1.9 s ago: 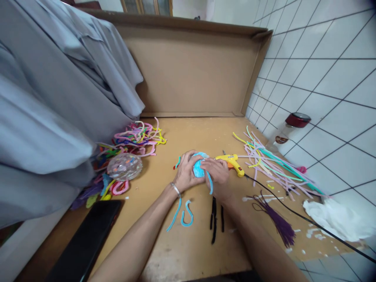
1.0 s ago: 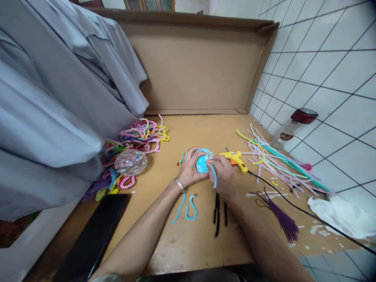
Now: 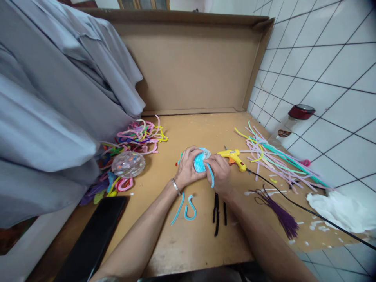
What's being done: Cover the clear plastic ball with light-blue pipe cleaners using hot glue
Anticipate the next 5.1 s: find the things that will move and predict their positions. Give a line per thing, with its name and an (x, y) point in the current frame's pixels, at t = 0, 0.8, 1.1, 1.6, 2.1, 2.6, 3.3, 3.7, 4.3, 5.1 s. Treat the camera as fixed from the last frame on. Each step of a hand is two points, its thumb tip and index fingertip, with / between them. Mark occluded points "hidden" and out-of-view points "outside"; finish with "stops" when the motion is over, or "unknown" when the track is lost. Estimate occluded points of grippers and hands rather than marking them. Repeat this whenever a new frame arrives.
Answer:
right hand: (206, 163)/(202, 163) (206, 164)/(202, 163) (206, 163)/(202, 163) (206, 163)/(202, 163) (207, 163)/(202, 163) (207, 163)/(202, 162) (207, 163)/(202, 162) (206, 163)/(202, 163) (206, 164)/(201, 162) (217, 159)/(208, 154)

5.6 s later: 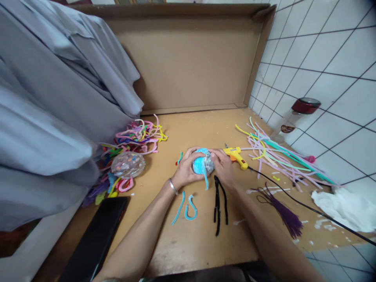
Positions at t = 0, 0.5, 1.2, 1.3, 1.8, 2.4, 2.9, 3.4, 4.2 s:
right hand: (212, 154)/(205, 152) (208, 155)/(202, 154) (208, 157)/(207, 153) (208, 157)/(208, 153) (209, 159)/(211, 155) (209, 158)/(211, 154) (210, 158)/(213, 154) (213, 153)/(213, 154) (209, 155)/(208, 152)

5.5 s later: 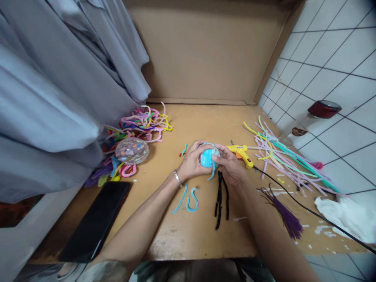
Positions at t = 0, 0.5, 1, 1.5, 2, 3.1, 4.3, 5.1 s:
right hand: (211, 157)/(216, 147) (210, 158)/(215, 147) (211, 159)/(215, 147) (221, 145)/(215, 148) (218, 147)/(212, 151) (218, 148)/(209, 148) (208, 157)/(211, 159) (205, 166)/(204, 167)

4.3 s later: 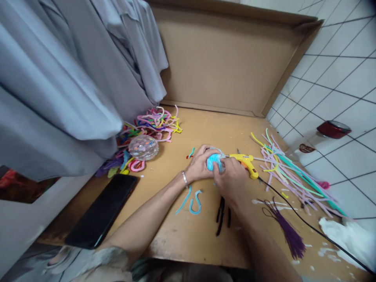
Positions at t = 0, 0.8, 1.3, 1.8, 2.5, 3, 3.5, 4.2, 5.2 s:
light-blue pipe cleaner: (220, 165) (218, 167) (219, 171) (219, 170) (219, 173) (220, 173) (220, 174) (216, 170) (224, 175)
right hand: (215, 162)/(217, 164) (214, 170)/(211, 171) (204, 271)/(196, 261) unknown

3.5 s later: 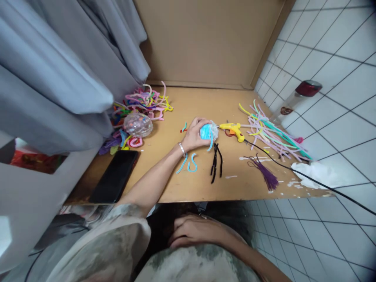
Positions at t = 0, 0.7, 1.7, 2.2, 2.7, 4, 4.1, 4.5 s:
light-blue pipe cleaner: (211, 139) (208, 136) (214, 136) (213, 137) (208, 139) (213, 136) (215, 136) (219, 136)
right hand: (169, 249)/(169, 251) (214, 128)/(210, 118) (212, 130)/(206, 129) (212, 132)/(206, 130) (214, 128)/(212, 121) (211, 132)/(211, 124) (212, 131)/(211, 127) (214, 131)/(209, 131)

